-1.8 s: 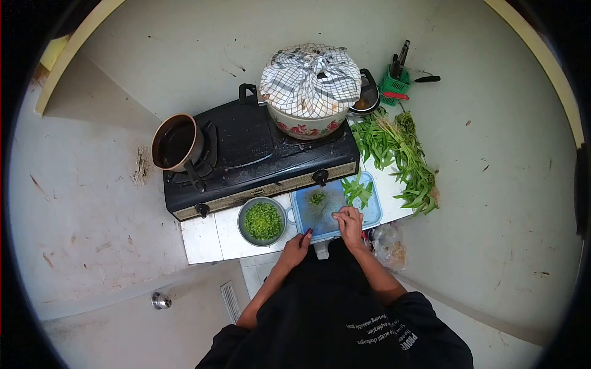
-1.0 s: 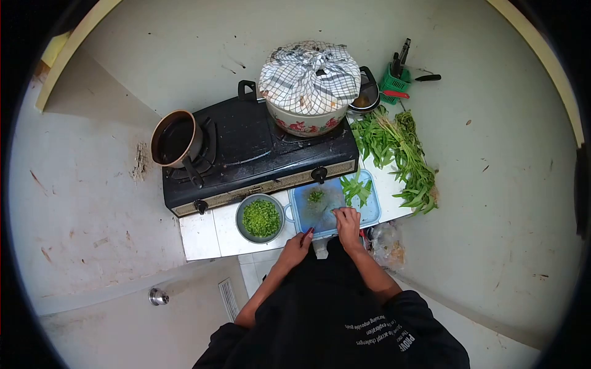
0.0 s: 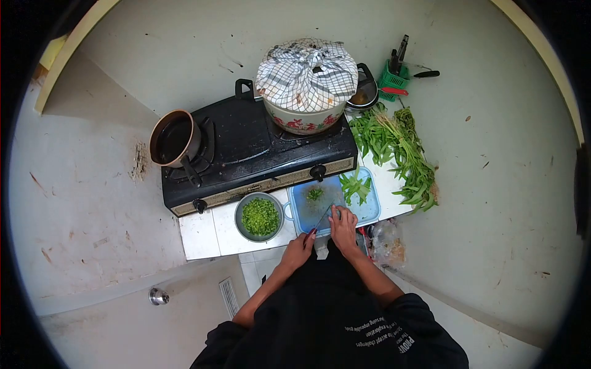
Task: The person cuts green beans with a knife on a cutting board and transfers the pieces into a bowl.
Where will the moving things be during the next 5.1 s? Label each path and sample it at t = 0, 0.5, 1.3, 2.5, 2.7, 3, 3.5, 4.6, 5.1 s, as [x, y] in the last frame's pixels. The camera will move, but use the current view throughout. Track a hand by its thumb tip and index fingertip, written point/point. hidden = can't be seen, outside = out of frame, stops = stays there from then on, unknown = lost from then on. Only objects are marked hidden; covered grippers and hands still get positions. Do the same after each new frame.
left hand: [313, 236]/[308, 239] [319, 238]/[314, 241] [323, 234]/[317, 237] stops
right hand: [331, 220]/[334, 207] [331, 218]/[334, 206] [332, 218]/[334, 206] [333, 218]/[335, 206] [335, 218]/[336, 207] [334, 220]/[335, 209] [335, 219]/[336, 209] [341, 216]/[337, 208] [343, 215]/[339, 209]

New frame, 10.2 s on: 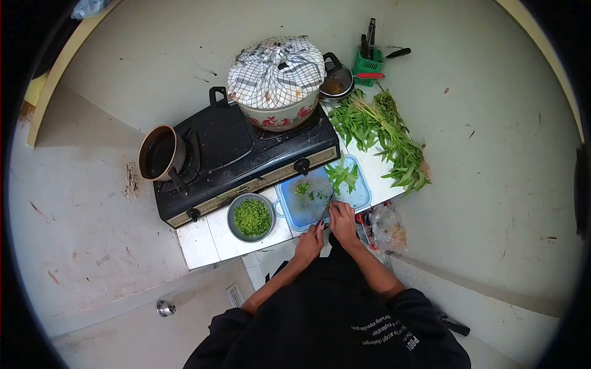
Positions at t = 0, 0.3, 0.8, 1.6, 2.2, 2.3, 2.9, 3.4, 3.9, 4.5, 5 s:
red-handled kitchen knife: [324, 213] [321, 210] [323, 210] [324, 210] [326, 210] [326, 211] [321, 210] [318, 207] [309, 206] [304, 206] [305, 208]
left hand: [322, 227]/[316, 229] [320, 223]/[314, 224] [320, 223]/[315, 227] [323, 221]/[317, 224] [323, 222]/[318, 223] [323, 224]/[318, 226] [318, 224]/[313, 228] [315, 221]/[311, 224] [308, 217]/[304, 222] [303, 217]/[299, 223] [303, 219]/[300, 225]
right hand: [331, 212]/[331, 206] [331, 213]/[331, 204] [331, 214]/[331, 205] [333, 220]/[334, 207] [334, 220]/[343, 202] [335, 220]/[344, 202] [332, 222]/[342, 204] [330, 224]/[341, 205] [343, 201]/[347, 193] [350, 179]/[352, 178] [350, 182]/[354, 174]

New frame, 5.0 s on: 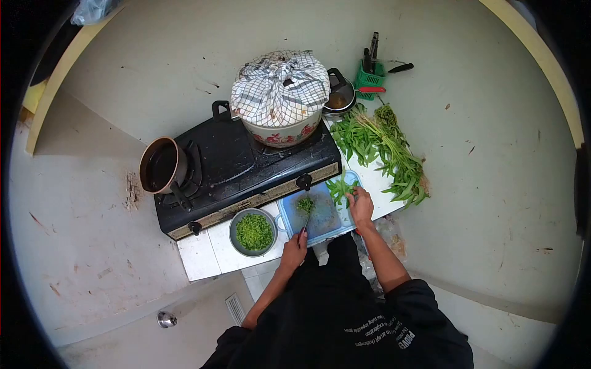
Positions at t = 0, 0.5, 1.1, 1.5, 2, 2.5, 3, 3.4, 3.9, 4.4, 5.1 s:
long green leaf: hidden hidden [345, 194] [325, 197] [325, 215] stops
slender green leaf: hidden hidden hidden hidden hidden hidden hidden hidden hidden [346, 175] [330, 202]
right hand: [351, 197]/[355, 189] [358, 193]/[357, 191] [355, 194]/[352, 189] [330, 202]/[330, 195] [329, 223]/[333, 220] [329, 217]/[333, 213] [324, 210]/[324, 194] [344, 192]/[345, 188] [350, 191]/[353, 190] [344, 177]/[349, 174] [331, 212]/[334, 208]

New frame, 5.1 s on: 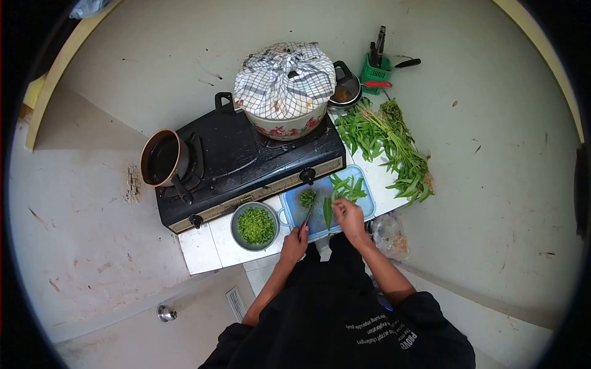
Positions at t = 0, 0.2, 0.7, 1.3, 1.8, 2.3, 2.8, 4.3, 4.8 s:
slender green leaf: [333, 196] [328, 206] [325, 206] [325, 208] [322, 210] [322, 210] [322, 210] hidden hidden
narrow green leaf: hidden hidden hidden hidden hidden [343, 198] [343, 199] [327, 204] [326, 205]
right hand: [335, 207]/[337, 203] [328, 214]/[332, 211] [327, 214]/[332, 208] [325, 214]/[327, 211] [333, 203]/[340, 208] [346, 194]/[345, 191] [344, 190]/[341, 187] [329, 208]/[331, 206] [328, 211]/[330, 208]

